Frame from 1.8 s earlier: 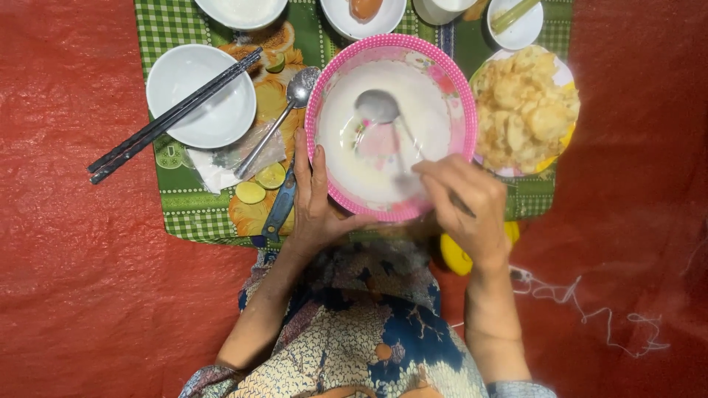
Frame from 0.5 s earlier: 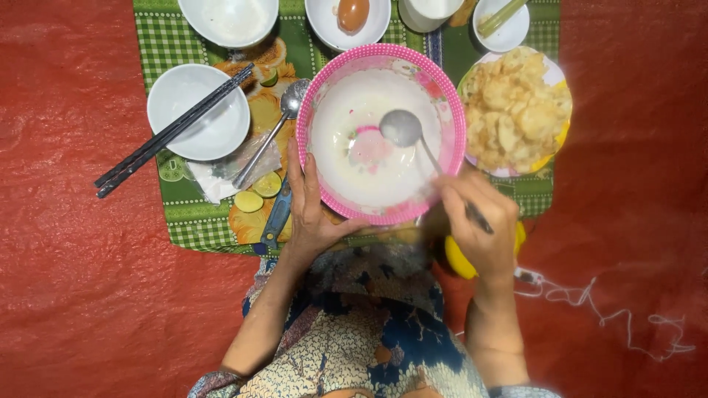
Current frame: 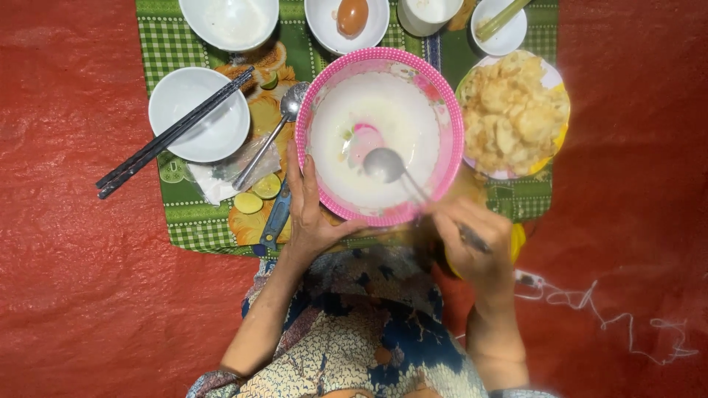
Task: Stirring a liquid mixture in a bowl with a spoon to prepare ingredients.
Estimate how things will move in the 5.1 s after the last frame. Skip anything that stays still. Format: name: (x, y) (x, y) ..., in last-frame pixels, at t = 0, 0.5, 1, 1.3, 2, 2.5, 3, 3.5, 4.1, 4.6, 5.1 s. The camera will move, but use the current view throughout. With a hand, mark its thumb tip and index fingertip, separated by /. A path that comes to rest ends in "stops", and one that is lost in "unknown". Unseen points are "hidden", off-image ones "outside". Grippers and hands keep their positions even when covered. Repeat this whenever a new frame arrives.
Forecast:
small metal ladle: (416, 187) (402, 143) (424, 142) (392, 182) (425, 176) (395, 183) (391, 178) (399, 181) (441, 192) (437, 186) (423, 166)
left hand: (376, 221)/(311, 158) (375, 220)/(311, 156) (376, 220)/(310, 156) (375, 219)/(309, 155) (373, 217)/(307, 154) (372, 220)/(304, 158) (367, 218)/(311, 154) (364, 224)/(318, 159) (314, 195)/(289, 151) (357, 228)/(325, 159) (366, 230)/(323, 166)
right hand: (432, 202)/(424, 209) (424, 180)/(413, 180) (435, 175)/(424, 172) (406, 210)/(399, 208) (428, 203)/(425, 199) (406, 210)/(399, 207) (410, 204)/(400, 201) (413, 207)/(404, 202) (432, 217)/(428, 216) (431, 207)/(422, 208) (419, 199)/(408, 191)

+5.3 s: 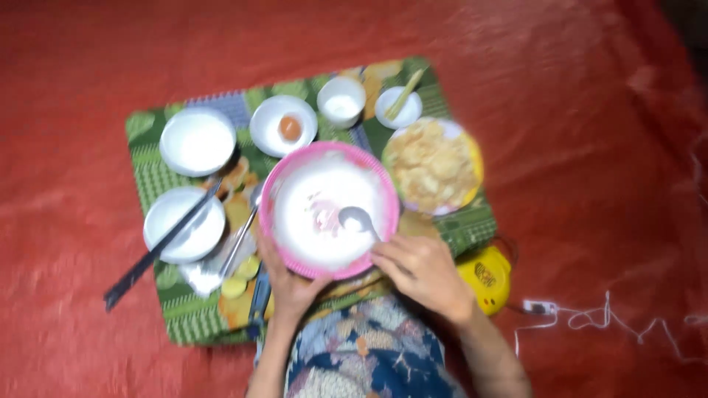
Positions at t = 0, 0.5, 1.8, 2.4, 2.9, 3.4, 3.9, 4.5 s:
small metal ladle: (375, 235) (358, 217) (326, 187) (343, 207) (347, 225) (335, 221) (331, 196) (342, 197)
left hand: (338, 272)/(273, 232) (340, 269)/(261, 234) (328, 266)/(252, 230) stops
right hand: (376, 255)/(373, 251) (378, 240)/(370, 228) (354, 216)/(349, 215) (367, 227)/(356, 226) (371, 241)/(362, 240) (362, 238)/(353, 237) (356, 219)/(346, 220) (363, 219)/(354, 219)

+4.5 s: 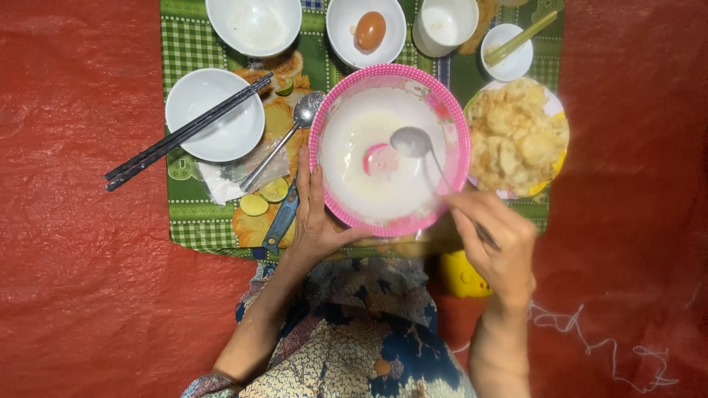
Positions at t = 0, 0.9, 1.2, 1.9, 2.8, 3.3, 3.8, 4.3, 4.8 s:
small metal ladle: (440, 170) (435, 192) (409, 163) (409, 195) (432, 189) (379, 156) (433, 145) (430, 152) (423, 200)
right hand: (456, 206)/(444, 201) (448, 229)/(436, 225) (421, 208)/(415, 204) (426, 222)/(415, 217) (450, 212)/(440, 212) (403, 198)/(394, 195) (447, 182)/(437, 177) (456, 193)/(443, 186) (449, 226)/(439, 224)

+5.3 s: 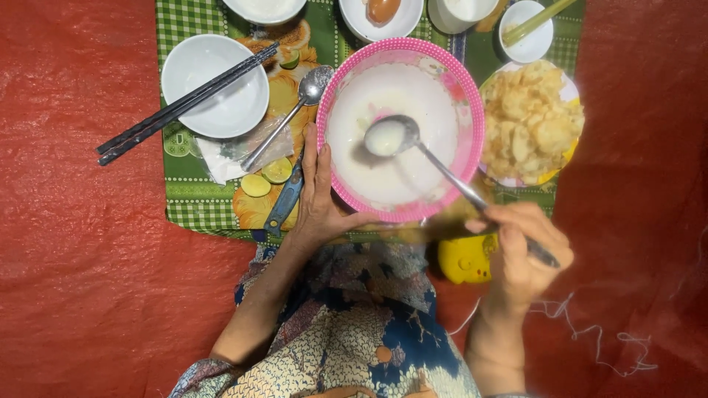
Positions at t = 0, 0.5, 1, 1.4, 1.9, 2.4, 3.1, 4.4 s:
small metal ladle: (445, 172) (507, 195) (413, 191) (419, 190) (418, 167) (417, 143) (420, 192) (444, 184)
right hand: (499, 222)/(485, 214) (514, 291)/(519, 292) (443, 228)/(437, 225) (450, 215)/(439, 213) (450, 200)/(440, 201) (441, 185)/(431, 184) (441, 220)/(431, 213) (458, 207)/(449, 207)

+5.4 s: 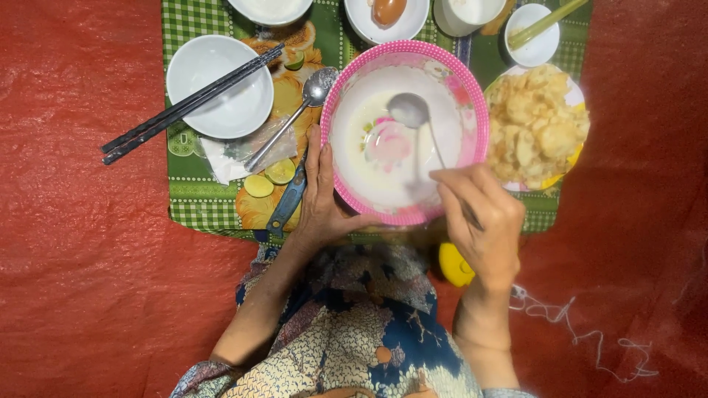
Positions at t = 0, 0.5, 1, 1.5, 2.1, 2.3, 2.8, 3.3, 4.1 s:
small metal ladle: (436, 145) (439, 188) (425, 196) (459, 174) (426, 125) (393, 166) (450, 138) (430, 196) (430, 189)
right hand: (439, 183)/(428, 181) (452, 208)/(441, 206) (439, 216)/(429, 212) (462, 200)/(451, 195) (430, 169)/(420, 164) (411, 209)/(404, 204) (462, 181)/(453, 177) (462, 229)/(452, 226) (451, 221)/(442, 217)

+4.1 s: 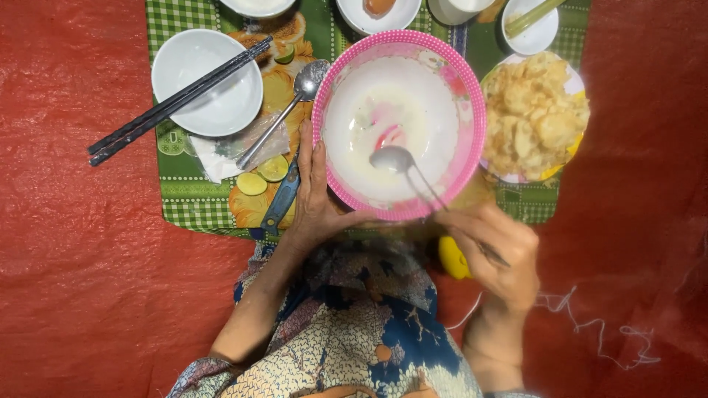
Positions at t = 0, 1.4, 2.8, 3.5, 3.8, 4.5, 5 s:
small metal ladle: (427, 186) (428, 193) (410, 159) (453, 161) (427, 155) (390, 139) (457, 148)
right hand: (449, 218)/(439, 214) (440, 224)/(431, 219) (421, 198)/(410, 195) (455, 196)/(443, 192) (436, 194)/(425, 190) (399, 170)/(391, 172) (467, 177)/(454, 173)

